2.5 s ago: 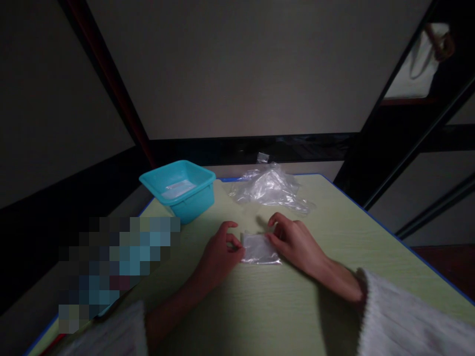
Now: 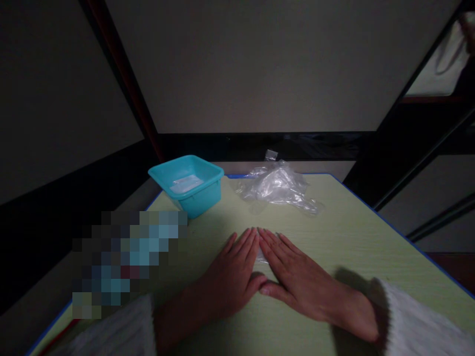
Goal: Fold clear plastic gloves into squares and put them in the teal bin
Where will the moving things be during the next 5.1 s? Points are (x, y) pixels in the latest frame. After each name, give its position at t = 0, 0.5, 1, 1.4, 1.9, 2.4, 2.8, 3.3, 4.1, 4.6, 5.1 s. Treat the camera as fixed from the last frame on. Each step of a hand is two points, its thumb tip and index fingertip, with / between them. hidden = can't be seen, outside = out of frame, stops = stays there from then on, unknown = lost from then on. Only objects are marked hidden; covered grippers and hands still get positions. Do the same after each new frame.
clear plastic glove: (260, 254) (261, 254) (265, 250) (263, 247) (260, 253) (265, 248) (266, 249) (268, 245) (269, 246) (271, 248) (268, 241)
left hand: (262, 276)/(261, 241) (262, 276)/(261, 242) (263, 277)/(262, 242) (255, 275)/(261, 242) (256, 277)/(261, 244) (259, 281)/(263, 244) (261, 280)/(263, 242) (260, 277)/(262, 234) (254, 254)/(260, 255) (266, 248)/(268, 244) (264, 248)/(266, 239)
right hand: (257, 293)/(254, 241) (260, 294)/(254, 241) (270, 294)/(264, 242) (268, 292)/(263, 241) (268, 310)/(259, 240) (274, 316)/(262, 247) (272, 277)/(267, 243) (277, 259)/(269, 257) (282, 244)/(278, 250) (282, 229)/(284, 215) (276, 241)/(269, 215)

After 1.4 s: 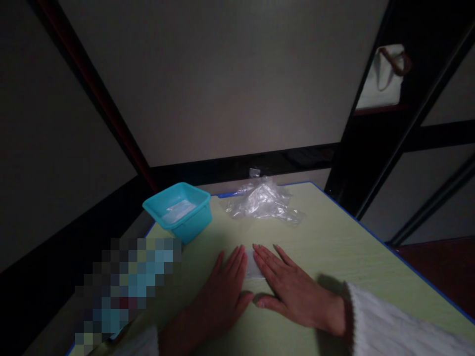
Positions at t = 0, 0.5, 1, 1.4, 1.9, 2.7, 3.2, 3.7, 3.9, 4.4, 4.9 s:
clear plastic glove: (251, 264) (249, 270) (253, 265) (254, 265) (256, 261) (254, 263) (255, 264) (252, 258) (252, 259) (253, 258) (255, 254)
left hand: (246, 293)/(250, 259) (248, 294)/(251, 261) (250, 297)/(252, 260) (252, 296)/(252, 259) (251, 294)/(250, 251) (242, 272)/(248, 272) (250, 266)/(255, 261) (249, 265)/(252, 256) (249, 267)/(252, 256) (249, 268)/(253, 258) (232, 247)/(232, 247)
right hand: (255, 308)/(251, 258) (254, 325)/(245, 258) (262, 330)/(247, 265) (260, 292)/(255, 260) (263, 274)/(257, 273) (263, 260)/(262, 266) (261, 247)/(264, 232) (257, 258)/(252, 234) (255, 260)/(249, 243) (256, 260)/(250, 237) (256, 255)/(253, 233)

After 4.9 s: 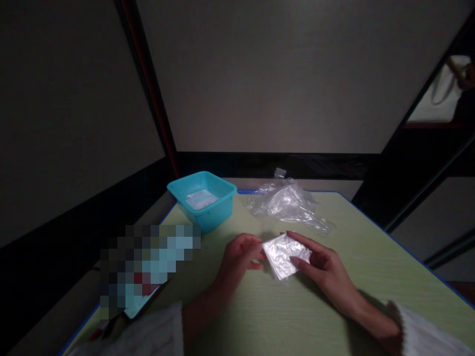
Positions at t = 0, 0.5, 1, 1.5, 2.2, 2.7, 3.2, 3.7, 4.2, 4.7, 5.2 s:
clear plastic glove: (286, 256) (285, 258) (283, 259) (298, 249) (315, 212) (281, 236) (281, 238) (277, 243) (275, 243) stops
teal plastic bin: (203, 201) (203, 201) (203, 200) (233, 195) (286, 233) (288, 235) stops
left hand: (263, 245)/(260, 245) (203, 212)/(197, 219) (198, 203)/(194, 217) (212, 213)/(203, 227) (252, 245)/(235, 255) (254, 245)/(240, 256) stops
right hand: (289, 258)/(282, 234) (291, 257)/(285, 236) (289, 257)/(283, 237) (305, 248)/(301, 227) (319, 216)/(310, 192) (282, 234)/(267, 224) (278, 234)/(272, 240) (273, 239)/(261, 241) (275, 240)/(261, 238) (273, 251)/(257, 230) (270, 242)/(265, 243)

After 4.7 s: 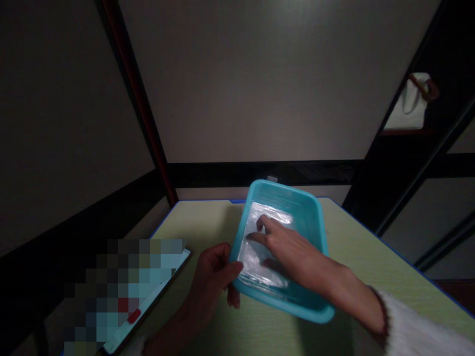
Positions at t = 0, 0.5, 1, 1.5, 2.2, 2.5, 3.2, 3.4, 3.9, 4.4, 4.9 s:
clear plastic glove: (263, 258) (262, 258) (261, 257) (260, 256) (264, 261) (266, 264) (263, 260) (198, 209) stops
teal plastic bin: (281, 250) (280, 249) (279, 248) (277, 247) (278, 251) (280, 255) (275, 251) (265, 243) (211, 208) (198, 208) (198, 208)
left hand: (246, 263)/(230, 275) (246, 263)/(230, 275) (244, 262)/(229, 274) (243, 258)/(227, 271) (243, 257)/(227, 270) (243, 259)/(229, 270) (240, 256)/(226, 268) (234, 247)/(219, 263) (209, 220)/(200, 237) (199, 210)/(194, 231) (204, 214)/(201, 232)
right hand: (266, 263)/(249, 242) (262, 254)/(257, 256) (259, 263)/(254, 263) (268, 266)/(255, 253) (285, 234)/(271, 234) (285, 237)/(270, 238) (284, 237)/(270, 234) (288, 227)/(270, 222) (280, 217)/(267, 214) (276, 224)/(264, 224) (281, 229)/(274, 229)

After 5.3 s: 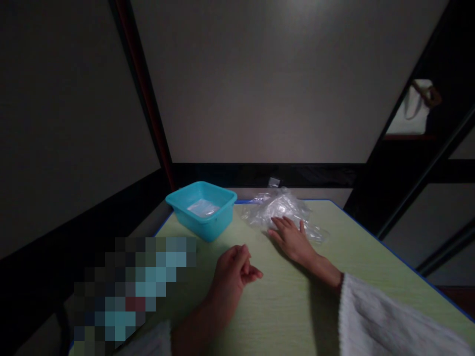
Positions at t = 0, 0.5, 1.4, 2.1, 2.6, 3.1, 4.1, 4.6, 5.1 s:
clear plastic glove: hidden hidden hidden hidden hidden hidden (270, 238) (272, 245) (278, 253)
left hand: (253, 243)/(245, 261) (263, 253)/(260, 260) (258, 250)/(262, 253) (258, 256)/(261, 256) (263, 270)/(266, 255) (276, 269)/(275, 243) (271, 270)/(279, 251) (268, 277)/(263, 280) (273, 287)/(280, 268)
right hand: (270, 231)/(270, 219) (272, 222)/(270, 208) (282, 232)/(274, 227) (290, 237)/(283, 231) (279, 241)/(273, 231) (285, 233)/(277, 224) (288, 225)/(279, 227) (286, 226)/(283, 230) (288, 231)/(280, 233)

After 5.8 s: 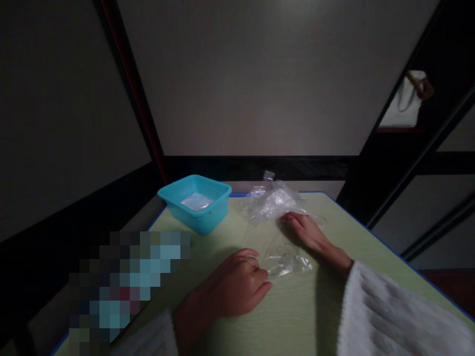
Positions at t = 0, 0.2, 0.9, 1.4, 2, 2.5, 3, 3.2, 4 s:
clear plastic glove: (278, 259) (277, 259) (276, 266) (283, 289) (281, 288) (277, 276) (275, 278) (275, 274) (271, 269)
left hand: (269, 282)/(261, 288) (264, 271)/(262, 279) (258, 275)/(265, 252) (266, 279)/(272, 279) (272, 270)/(264, 239) (250, 231)/(248, 246) (242, 229)/(243, 242) stops
right hand: (288, 217)/(280, 221) (289, 222)/(280, 225) (294, 283)/(300, 293) (288, 244)/(291, 240) (281, 241)/(284, 246) (284, 228)/(287, 224) (286, 228)/(286, 219) (288, 228)/(287, 218) (291, 238)/(286, 224)

